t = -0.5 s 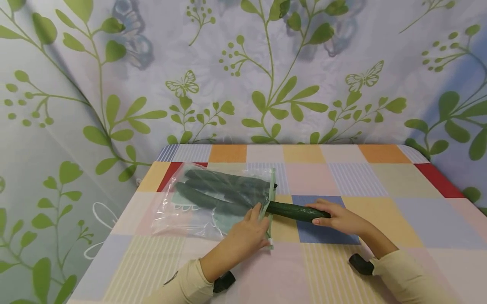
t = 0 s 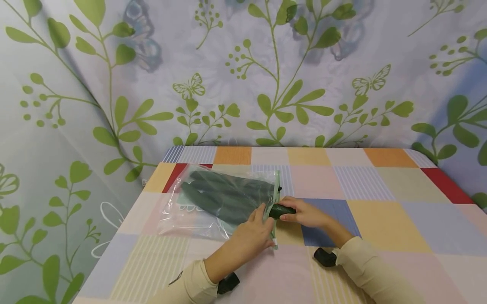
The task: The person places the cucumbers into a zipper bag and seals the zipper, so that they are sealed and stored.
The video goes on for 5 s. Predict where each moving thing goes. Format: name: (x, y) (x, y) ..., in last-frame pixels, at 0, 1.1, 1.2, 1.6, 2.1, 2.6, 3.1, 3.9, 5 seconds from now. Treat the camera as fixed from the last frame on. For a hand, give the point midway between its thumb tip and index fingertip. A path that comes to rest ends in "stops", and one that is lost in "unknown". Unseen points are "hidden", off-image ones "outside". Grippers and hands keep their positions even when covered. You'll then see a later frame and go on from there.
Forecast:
dark green cucumber: (243, 207) (227, 206) (226, 206) (228, 207) (228, 207) (215, 206) stops

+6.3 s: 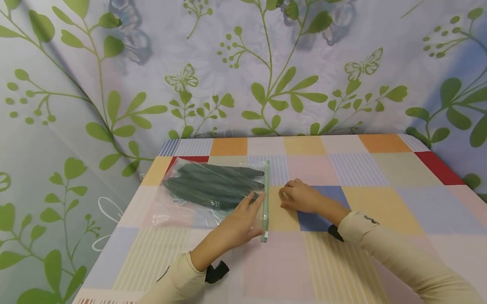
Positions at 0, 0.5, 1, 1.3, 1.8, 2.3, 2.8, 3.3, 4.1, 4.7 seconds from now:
left hand: (268, 214) (261, 230) (259, 232) (270, 240) (277, 233) (277, 233) (275, 234) (274, 234) (272, 232) unknown
right hand: (284, 200) (273, 228) (270, 235) (272, 228) (273, 230) (273, 227) (273, 215) (274, 201) (273, 176) unknown

